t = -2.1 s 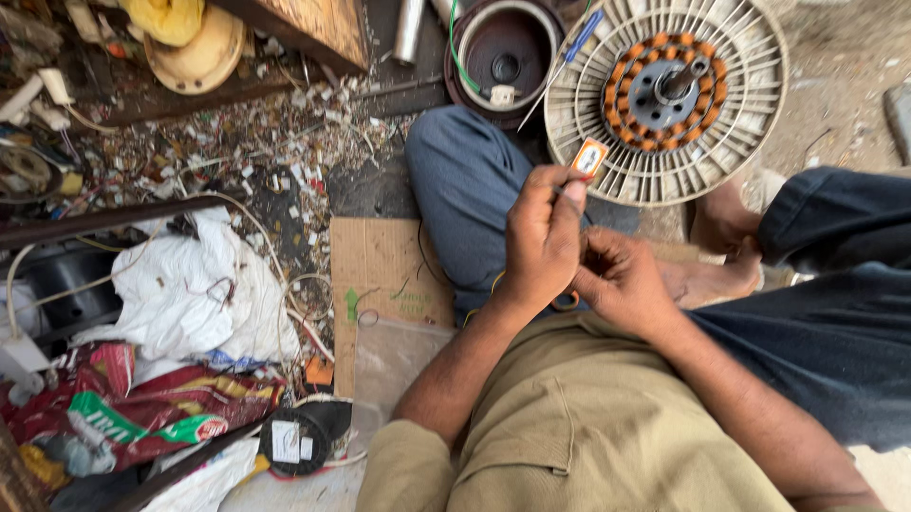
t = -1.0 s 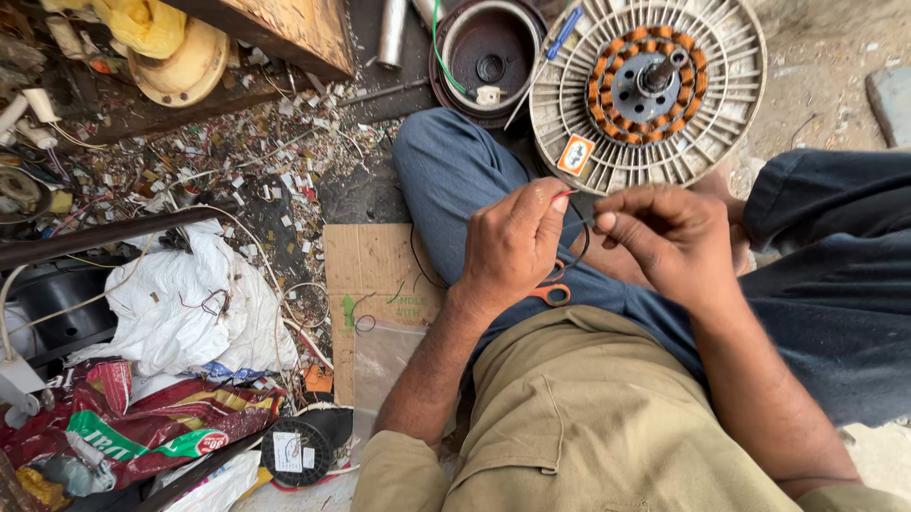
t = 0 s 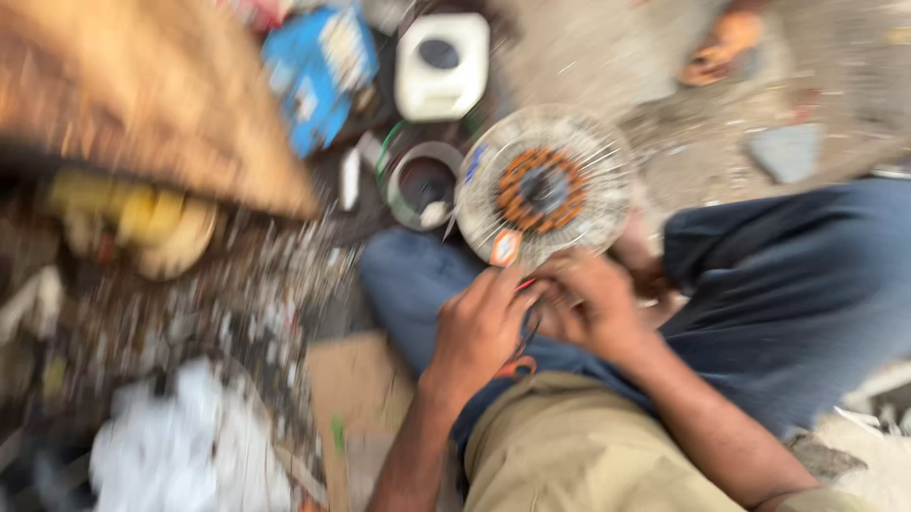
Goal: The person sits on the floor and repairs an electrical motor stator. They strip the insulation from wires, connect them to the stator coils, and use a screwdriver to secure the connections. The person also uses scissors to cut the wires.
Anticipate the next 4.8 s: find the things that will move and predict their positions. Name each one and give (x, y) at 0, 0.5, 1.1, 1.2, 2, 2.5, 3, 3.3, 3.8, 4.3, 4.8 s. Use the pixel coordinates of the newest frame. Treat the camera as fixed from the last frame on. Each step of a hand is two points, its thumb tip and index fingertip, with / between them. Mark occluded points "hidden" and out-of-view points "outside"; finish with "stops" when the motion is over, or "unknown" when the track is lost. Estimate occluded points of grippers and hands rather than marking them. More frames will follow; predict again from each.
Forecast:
bunch of yellow, red and black wires: (530, 296) (546, 320) (538, 322) (542, 321) (537, 307) (534, 305) (541, 300) (545, 305) (543, 302) (549, 299) (515, 290)
left hand: (532, 295)/(522, 274) (536, 293)/(543, 278) (541, 297)/(547, 283) (541, 299)/(550, 284) (543, 306)/(541, 301) (536, 304)/(535, 300) (536, 296)/(531, 291) (538, 299)/(533, 292) (538, 300)/(532, 293) (544, 306)/(541, 298) (508, 293)/(502, 288)
right hand: (542, 288)/(542, 271) (566, 307)/(567, 297) (552, 299)/(554, 299) (554, 298)/(557, 300) (550, 294)/(553, 310) (557, 312)/(551, 290) (556, 296)/(545, 290) (556, 310)/(557, 294) (552, 309)/(551, 290) (562, 292)/(562, 305) (535, 296)/(536, 268)

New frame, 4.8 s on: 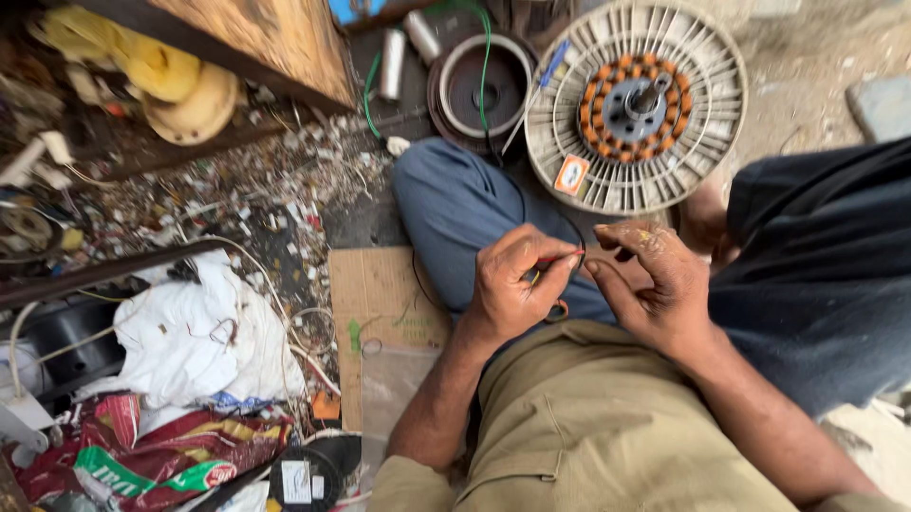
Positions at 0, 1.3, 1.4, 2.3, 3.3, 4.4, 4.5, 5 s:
bunch of yellow, red and black wires: (578, 256) (558, 238) (557, 237) (542, 221) (579, 232) (461, 208) (456, 204) (443, 207)
left hand: (569, 258)/(565, 252) (552, 242)/(543, 238) (551, 240)/(542, 236) (532, 243)/(533, 214) (567, 242)/(565, 236) (431, 213)/(428, 209) (423, 205)/(421, 201) (407, 208)/(404, 200)
right hand: (598, 264)/(607, 235) (566, 237)/(571, 224) (563, 235)/(570, 227) (546, 234)/(546, 227) (588, 246)/(589, 247) (543, 303)/(534, 280) (536, 299)/(532, 283) (528, 298)/(522, 277)

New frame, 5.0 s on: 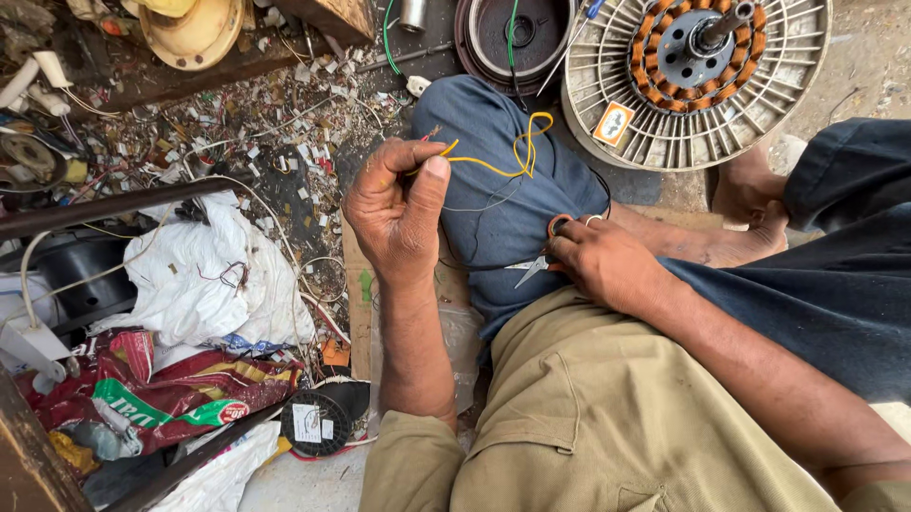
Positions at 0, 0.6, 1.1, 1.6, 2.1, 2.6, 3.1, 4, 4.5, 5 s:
bunch of yellow, red and black wires: (478, 164) (404, 197) (404, 187) (393, 158) (315, 169) (401, 171) (408, 178) (573, 178) (572, 175) (563, 186)
orange-handled scissors: (542, 263) (542, 263) (542, 263) (542, 263) (542, 263) (551, 255) (558, 225) (580, 222) (584, 216) (641, 172)
left hand: (438, 162)/(435, 153) (238, 179)/(232, 176) (176, 218)/(170, 218) (252, 203)/(243, 196) (181, 236)/(168, 236) (348, 205)/(339, 199) (362, 215)/(356, 209) (561, 190)/(556, 186) (557, 184)/(552, 179) (545, 185)/(544, 177)
right hand: (552, 270)/(548, 247) (580, 205)/(582, 196) (648, 146)/(653, 143) (634, 147)/(654, 154) (589, 243)/(573, 214) (582, 263)/(561, 239) (570, 233)/(566, 215) (581, 262)/(573, 192) (597, 246)/(584, 188) (634, 205)/(650, 150)

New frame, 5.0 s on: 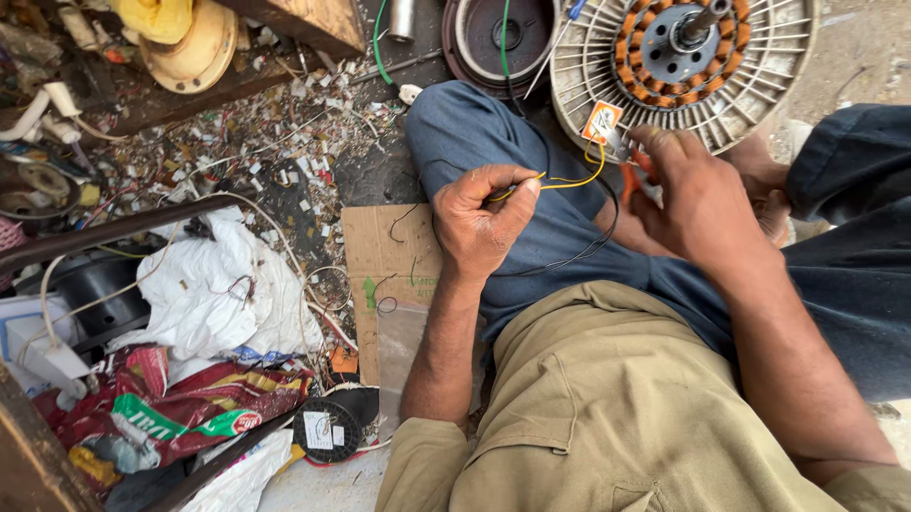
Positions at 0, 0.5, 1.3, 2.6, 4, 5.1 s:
bunch of yellow, red and black wires: (548, 185) (555, 181) (582, 208) (625, 199) (632, 204) (653, 237)
orange-handled scissors: (632, 164) (673, 149) (664, 158) stops
left hand: (531, 185)/(529, 177) (548, 188)/(529, 142) (560, 212)/(563, 185) (608, 212)/(624, 199) (635, 241)/(649, 232) (637, 241)/(644, 224)
right hand: (624, 199)/(637, 142) (672, 168)/(684, 160) (614, 213)/(606, 180) (629, 221)/(625, 216) (636, 220)/(623, 236) (657, 249)/(668, 230)

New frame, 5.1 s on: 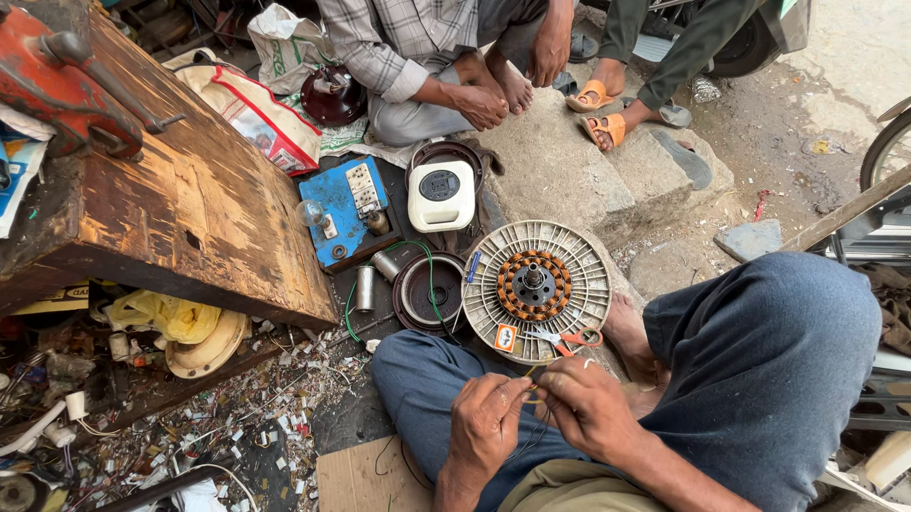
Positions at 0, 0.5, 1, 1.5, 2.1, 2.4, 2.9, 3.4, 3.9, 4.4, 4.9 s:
bunch of yellow, red and black wires: (534, 387) (479, 378) (529, 382) (538, 379) (488, 377) (478, 371) (424, 390) (412, 397) (432, 364) (402, 395) (486, 369)
left hand: (527, 393)/(524, 380) (452, 414)/(429, 360) (516, 386)/(515, 380) (525, 384)/(524, 372) (453, 396)/(451, 384) (411, 404)/(411, 389) (260, 476)/(259, 459) outside/(206, 510) outside (474, 385)/(475, 359) (472, 381)/(464, 366)
right hand: (541, 395)/(539, 379) (584, 360)/(582, 349) (542, 393)/(540, 373) (547, 381)/(548, 367) (555, 355)/(557, 337) (569, 337)/(571, 327) (554, 326)/(558, 329) (551, 324)/(559, 327) (541, 323)/(543, 324) (487, 386)/(489, 375) (507, 367)/(513, 361)

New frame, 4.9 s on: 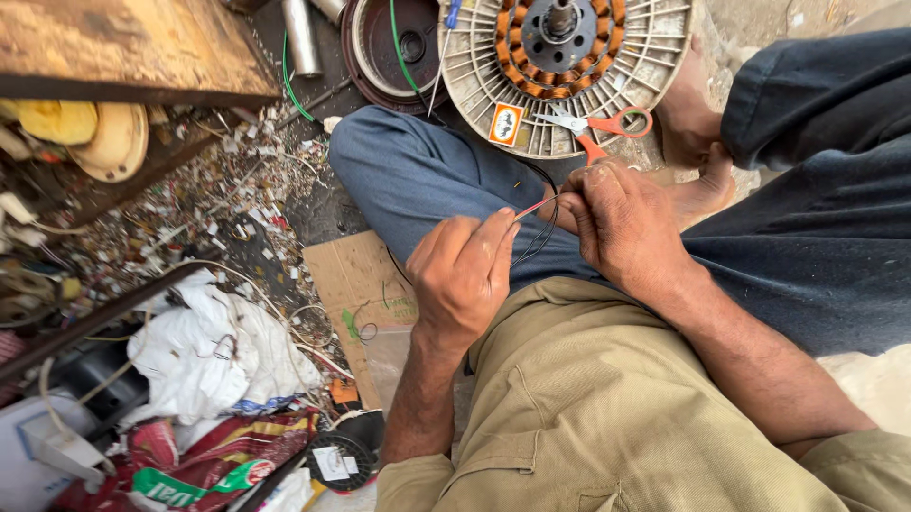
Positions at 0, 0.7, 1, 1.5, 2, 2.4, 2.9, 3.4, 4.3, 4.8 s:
bunch of yellow, red and black wires: (535, 208) (579, 186) (590, 171) (544, 5) (549, 1) outside outside outside outside (559, 240)
left hand: (515, 230)/(505, 212) (562, 199)/(556, 180) (565, 187)/(565, 169) (512, 26)/(504, 6) (532, 28)/(522, 12) (554, 15)/(541, 3) (566, 20)/(549, 14) (558, 6)/outside (567, 40)/outside (571, 3)/outside
right hand: (565, 199)/(575, 192) (613, 185)/(627, 183) (634, 183)/(641, 161) (620, 207)/(630, 162) (618, 208)/(622, 166) (613, 211)/(615, 166) (609, 215)/(610, 169) (611, 211)/(611, 167) (605, 211)/(608, 170) (598, 210)/(606, 172)

